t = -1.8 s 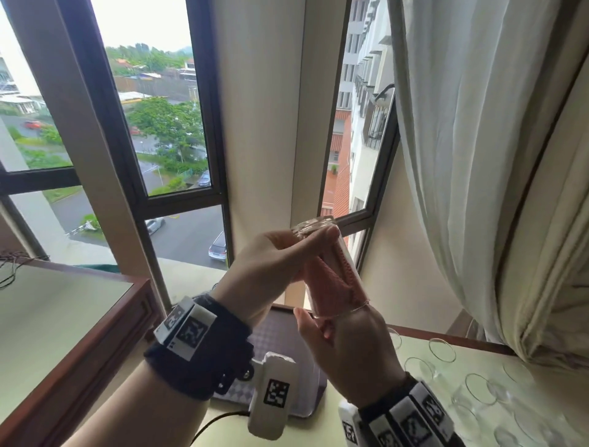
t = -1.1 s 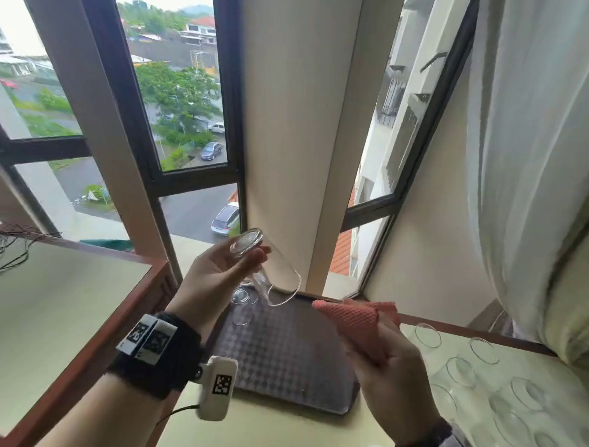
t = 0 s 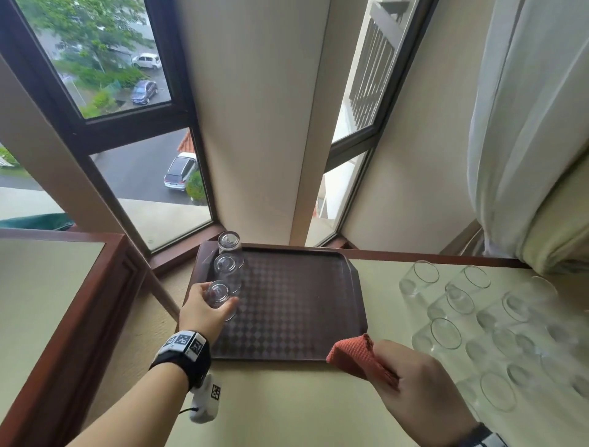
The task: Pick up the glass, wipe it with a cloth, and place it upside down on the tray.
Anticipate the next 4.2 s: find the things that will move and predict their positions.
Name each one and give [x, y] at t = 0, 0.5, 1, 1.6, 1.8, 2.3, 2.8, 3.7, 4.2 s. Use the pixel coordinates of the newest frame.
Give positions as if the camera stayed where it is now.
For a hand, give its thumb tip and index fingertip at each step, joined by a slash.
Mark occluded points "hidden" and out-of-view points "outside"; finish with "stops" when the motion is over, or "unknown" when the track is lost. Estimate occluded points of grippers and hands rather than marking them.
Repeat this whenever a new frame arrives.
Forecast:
clear drinking glass: hidden hidden [465, 424] [472, 359] [527, 313] [491, 254] [513, 214] [529, 211] [554, 209]
red cloth: [359, 358] [429, 370] outside outside outside [568, 305] [579, 274] outside outside
left hand: [238, 300]/[216, 290] [261, 303]/[226, 297] outside/[471, 378] [489, 356]/[438, 313] [519, 283]/[529, 291] [531, 213]/[476, 209] [566, 156]/[489, 167] [576, 142]/[518, 173] outside/[533, 157]
right hand: [360, 364]/[370, 351] [429, 378]/[442, 380] outside [587, 362]/outside outside/[585, 327] [527, 329]/[566, 262] outside/[570, 211] outside outside

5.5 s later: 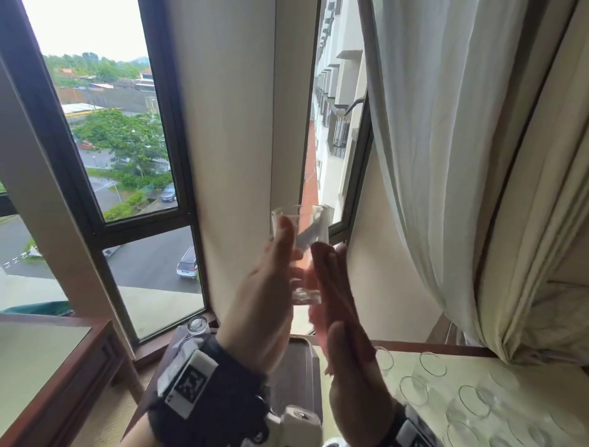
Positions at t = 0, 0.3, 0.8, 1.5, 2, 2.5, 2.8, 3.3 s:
clear drinking glass: [302, 255] [321, 282] [321, 282] [338, 281] [327, 275] [316, 267] [302, 249] [341, 280]
red cloth: [329, 300] [358, 261] [352, 270] [379, 245] [357, 255] [350, 273] [322, 278] [392, 247]
left hand: [287, 216]/[319, 233] [314, 249]/[329, 247] [309, 243]/[331, 254] [331, 252]/[347, 265] [314, 248]/[338, 251] [289, 235]/[320, 238] [280, 223]/[318, 232] [331, 250]/[347, 259]
right hand: [334, 317]/[317, 266] [356, 267]/[345, 224] [364, 291]/[327, 268] [372, 253]/[354, 228] [372, 267]/[336, 249] [342, 298]/[323, 269] [330, 306]/[310, 254] [378, 288]/[327, 250]

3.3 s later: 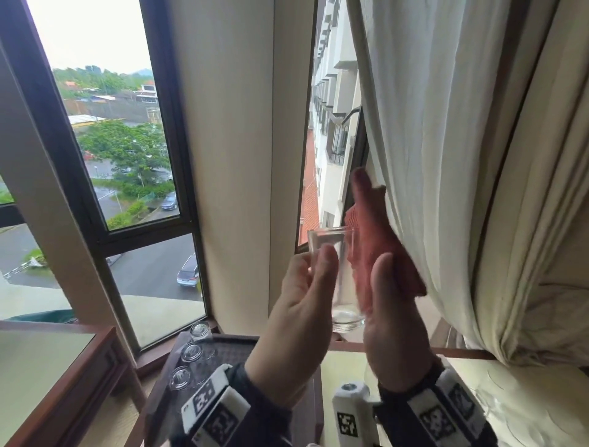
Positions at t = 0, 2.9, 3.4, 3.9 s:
clear drinking glass: [337, 278] [315, 280] [304, 272] [294, 263]
red cloth: [379, 244] [355, 252] [342, 295] [325, 315]
left hand: [326, 250]/[343, 260] [290, 254]/[320, 254] unknown
right hand: [366, 280]/[322, 249] [308, 343]/[291, 287] outside/[185, 399] [345, 364]/[309, 310]

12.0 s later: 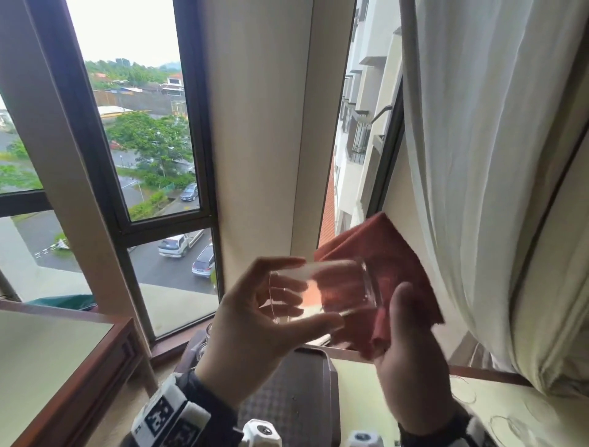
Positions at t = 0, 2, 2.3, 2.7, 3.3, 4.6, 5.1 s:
clear drinking glass: [322, 288] [318, 294] [319, 296] [308, 259] [324, 284] [353, 326] [355, 317]
red cloth: [379, 279] [375, 288] [349, 293] [340, 309] [352, 336] [351, 331] [352, 322]
left hand: [335, 339]/[306, 269] [339, 312]/[313, 286] [325, 301]/[332, 305] [311, 253]/[344, 272] [322, 274]/[346, 289] [357, 332]/[362, 354] [367, 311]/[363, 330]
right hand: [387, 295]/[350, 279] [369, 302]/[346, 292] [350, 316]/[344, 271] [318, 360]/[316, 305] [340, 360]/[339, 318] [331, 367]/[332, 371] [337, 382]/[332, 367]

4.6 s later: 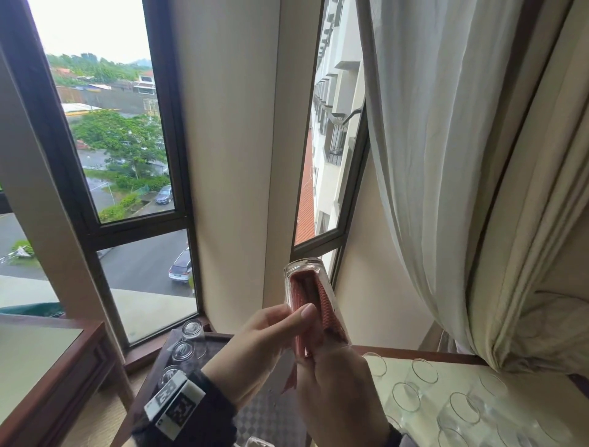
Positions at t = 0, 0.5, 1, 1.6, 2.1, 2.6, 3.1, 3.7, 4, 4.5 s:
clear drinking glass: [315, 307] [317, 300] [311, 294] [317, 282] [315, 262] [321, 285] [336, 291] [346, 303] [357, 300] [341, 310]
red cloth: [315, 313] [317, 306] [307, 310] [319, 298] [332, 292] [327, 298] [334, 302] [345, 312] [381, 323] [355, 334]
left hand: [317, 311]/[324, 332] [326, 293]/[326, 313] [308, 289]/[319, 311] [313, 286]/[328, 298] [311, 248]/[328, 255] [318, 277]/[335, 266] [348, 281]/[336, 290] [354, 288]/[349, 302] [363, 293]/[368, 277] [327, 270]/[336, 300]
right hand: [295, 345]/[297, 351] [302, 361]/[299, 348] [281, 367]/[267, 339] [326, 307]/[292, 278] [307, 304]/[301, 291] [287, 348]/[294, 301] [313, 334]/[306, 315] [321, 349]/[319, 340] [408, 307]/[347, 296] [336, 357]/[330, 331]

